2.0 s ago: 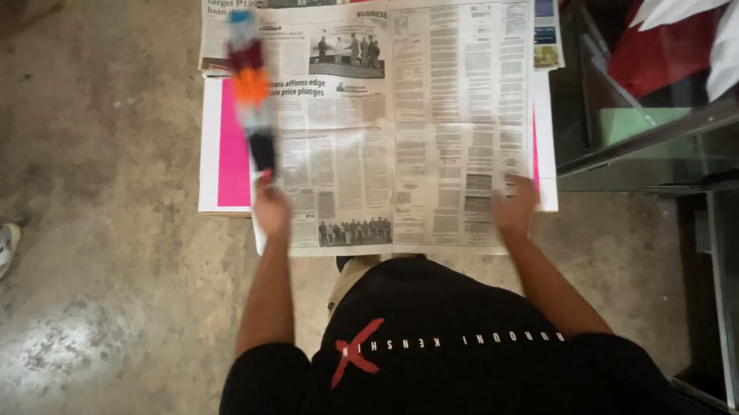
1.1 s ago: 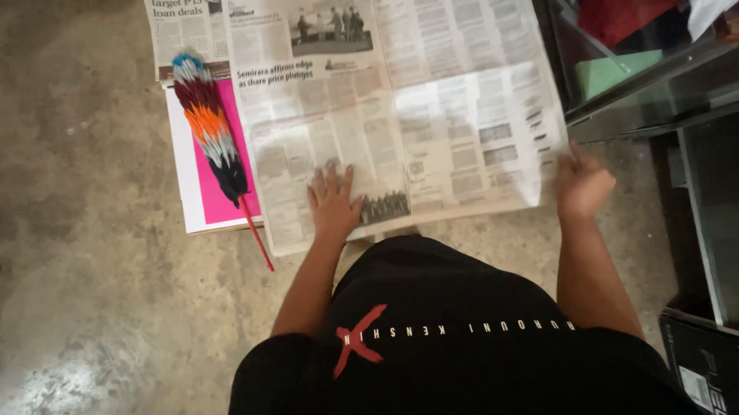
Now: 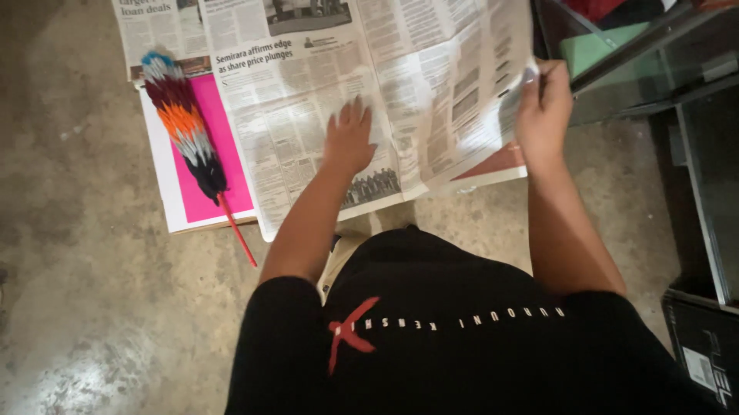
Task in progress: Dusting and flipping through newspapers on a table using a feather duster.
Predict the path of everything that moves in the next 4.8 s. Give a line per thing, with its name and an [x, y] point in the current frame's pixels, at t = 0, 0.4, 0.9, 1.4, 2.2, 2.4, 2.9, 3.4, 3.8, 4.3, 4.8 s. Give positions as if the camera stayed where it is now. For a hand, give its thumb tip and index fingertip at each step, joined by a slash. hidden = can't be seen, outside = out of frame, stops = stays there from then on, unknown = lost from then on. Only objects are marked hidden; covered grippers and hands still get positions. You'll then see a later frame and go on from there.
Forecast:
multicolored feather duster: [188, 136] [188, 136] [188, 136] [188, 136] [188, 136] [188, 136] [188, 136] [351, 128] [309, 160] [278, 178] [300, 56]
Manila Standard newspaper (Palace/ICC headline): [372, 92] [367, 93] [385, 106] [384, 107] [378, 85] stops
left hand: [376, 147]/[366, 110] [378, 135]/[364, 97] [260, 93]/[280, 79] [275, 112]/[271, 80] [376, 98]/[361, 59] [381, 98]/[364, 53] [247, 222]/[198, 234] [336, 244]/[336, 240] [319, 263]/[317, 258] [291, 284]/[285, 278] [270, 163]/[268, 150]
right hand: [532, 76]/[533, 74] [437, 145]/[431, 130] [326, 201]/[323, 193] [426, 192]/[431, 190] [406, 210]/[403, 214] [403, 205]/[397, 214] [419, 194]/[415, 197] [407, 192]/[405, 198] [408, 188]/[406, 189] [411, 189]/[410, 193] [421, 197]/[415, 203]

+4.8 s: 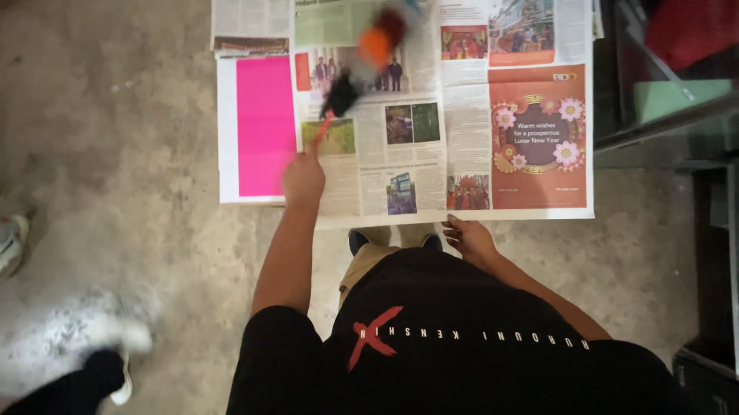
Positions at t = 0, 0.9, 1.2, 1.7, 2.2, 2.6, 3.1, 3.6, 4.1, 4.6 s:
multicolored feather duster: [365, 60] [260, 29] [328, 19] [517, 102] [435, 148] [492, 129] [586, 87] [531, 41] outside [372, 43]
left hand: [311, 158]/[311, 145] [254, 135]/[255, 137] [345, 155]/[345, 145] [437, 209]/[434, 189] [417, 197]/[416, 170] [419, 196]/[420, 165] [419, 198]/[422, 166] [422, 191]/[424, 165] [419, 190]/[425, 162] [408, 149]/[414, 143]
right hand: [452, 216]/[444, 222] [448, 216]/[444, 220] [441, 203]/[439, 203] [457, 194]/[454, 191] [482, 248]/[468, 215] [498, 241]/[496, 223] [543, 206]/[550, 183] [515, 153]/[520, 134] [529, 90]/[538, 94] [408, 170]/[423, 139]

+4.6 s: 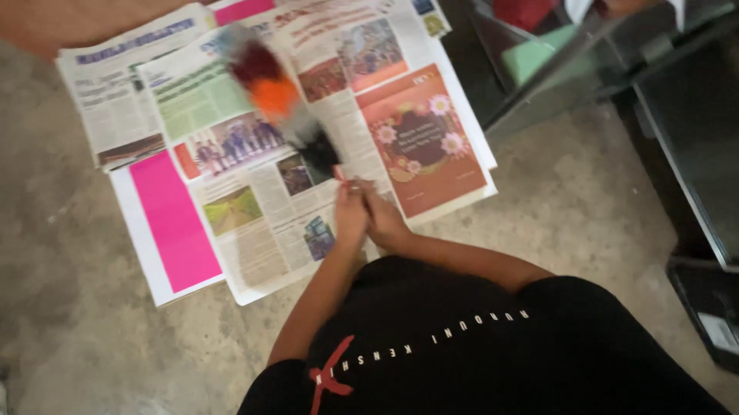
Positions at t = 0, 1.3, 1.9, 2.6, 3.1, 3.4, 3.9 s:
multicolored feather duster: [286, 113] [165, 201] stops
Manila Standard newspaper (Palace/ICC headline): [318, 129] [343, 135] [317, 160] [280, 160] [285, 156] [289, 151] [329, 139]
left hand: [357, 191]/[361, 182] [333, 232]/[314, 204] [278, 180]/[292, 166] [242, 215]/[236, 220] [313, 214]/[297, 195] [334, 218]/[323, 190] [363, 222]/[351, 184]
right hand: [360, 213]/[364, 180] [508, 142]/[511, 137] [325, 235]/[312, 225] [366, 144]/[362, 141] [352, 184]/[374, 149] [370, 172]/[389, 150] [466, 107]/[470, 99]

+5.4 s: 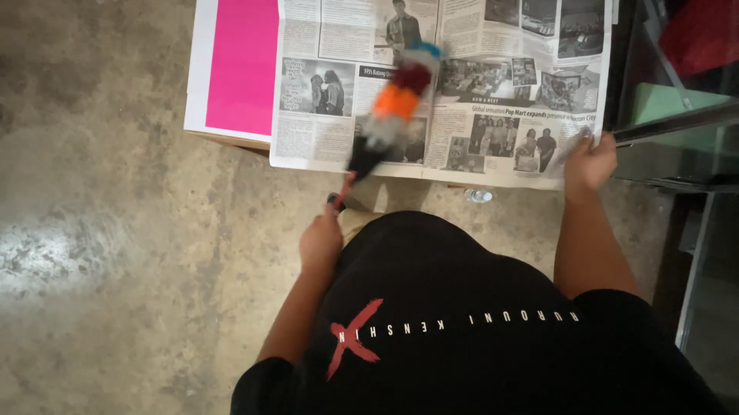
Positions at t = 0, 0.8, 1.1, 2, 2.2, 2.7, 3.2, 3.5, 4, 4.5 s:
multicolored feather duster: [388, 115] [280, 64] [386, 22] outside [481, 6] [415, 98] [515, 109] [513, 124] [444, 31] outside
Manila Standard newspaper (Palace/ICC headline): [436, 71] [441, 61] [438, 61] [409, 53] stops
left hand: [337, 218]/[334, 213] [269, 187]/[266, 178] [320, 111]/[316, 116] [328, 93]/[317, 81] [405, 142]/[408, 131] [412, 163]/[414, 133] [408, 164]/[413, 127] [407, 164]/[411, 127] [414, 171]/[420, 133] [425, 169]/[431, 129]
right hand: [588, 135]/[593, 130] [594, 138]/[599, 133] [591, 148]/[594, 148] [523, 140]/[559, 125] [417, 131]/[421, 113] [438, 203]/[442, 192] [487, 215]/[494, 202] [504, 226]/[513, 211] [469, 143]/[472, 119] [519, 99]/[527, 80]

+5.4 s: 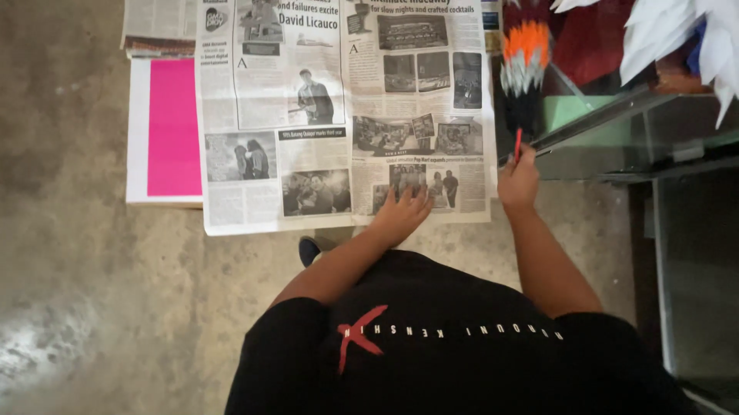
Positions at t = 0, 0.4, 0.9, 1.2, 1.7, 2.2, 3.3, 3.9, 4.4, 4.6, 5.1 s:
multicolored feather duster: [524, 62] [545, 68] [472, 74] [471, 80] [468, 86] [425, 80] [431, 89] [434, 97] [378, 135] [471, 129] [447, 125]
Manila Standard newspaper (Palace/ICC headline): [349, 101] [320, 103] [265, 116] [254, 109] [256, 101] [287, 140] [368, 114] [367, 120] stops
left hand: [410, 230]/[429, 197] [334, 177]/[336, 176] [268, 202]/[265, 197] [253, 202]/[251, 197] [297, 192]/[290, 186] [249, 244]/[249, 239] [271, 156]/[248, 135] [308, 208]/[316, 181] [302, 198]/[309, 175] [300, 195]/[310, 173] [299, 192]/[308, 165]
right hand: [512, 156]/[524, 143] [526, 171]/[533, 155] [487, 168]/[489, 154] [486, 170]/[489, 156] [480, 175]/[485, 161] [447, 160]/[451, 164] [460, 154]/[464, 142] [464, 171]/[465, 149] [406, 219]/[404, 196] [471, 211]/[475, 188] [462, 214]/[466, 186]

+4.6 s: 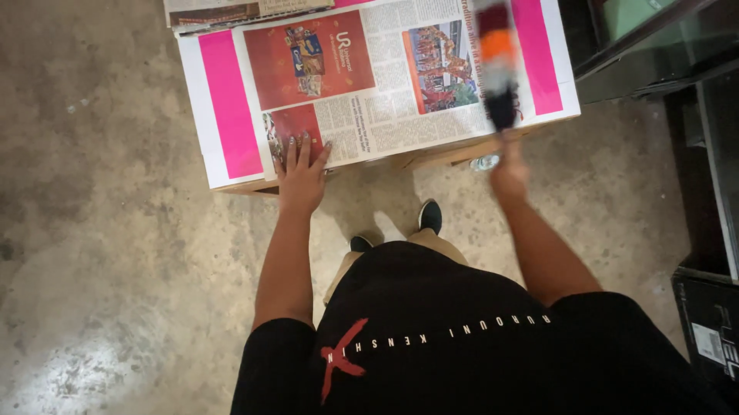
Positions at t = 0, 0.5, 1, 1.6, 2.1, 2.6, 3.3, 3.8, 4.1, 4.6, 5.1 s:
multicolored feather duster: [498, 63] [470, 64] [364, 77] [300, 97] [433, 31] [510, 42] [406, 18] outside outside stops
Manila Standard newspaper (Palace/ICC headline): [381, 81] [381, 81] [381, 81] [365, 82] [361, 86] [351, 85] [343, 123] outside outside outside outside
left hand: [323, 171]/[328, 145] [322, 168]/[325, 138] [298, 195]/[281, 165] [298, 196]/[282, 167] [266, 182]/[261, 181] [383, 152]/[385, 131] [304, 193]/[305, 195] [204, 170]/[196, 158] [339, 40]/outside [393, 72]/[399, 33] [304, 49]/[301, 19]
right hand: [506, 157]/[508, 131] [496, 162]/[497, 131] [393, 171]/[388, 144] [355, 191]/[340, 158] [461, 144]/[461, 119] [516, 143]/[524, 127] [463, 121]/[460, 97] [359, 66]/[356, 32] outside [488, 8]/[484, 4] outside

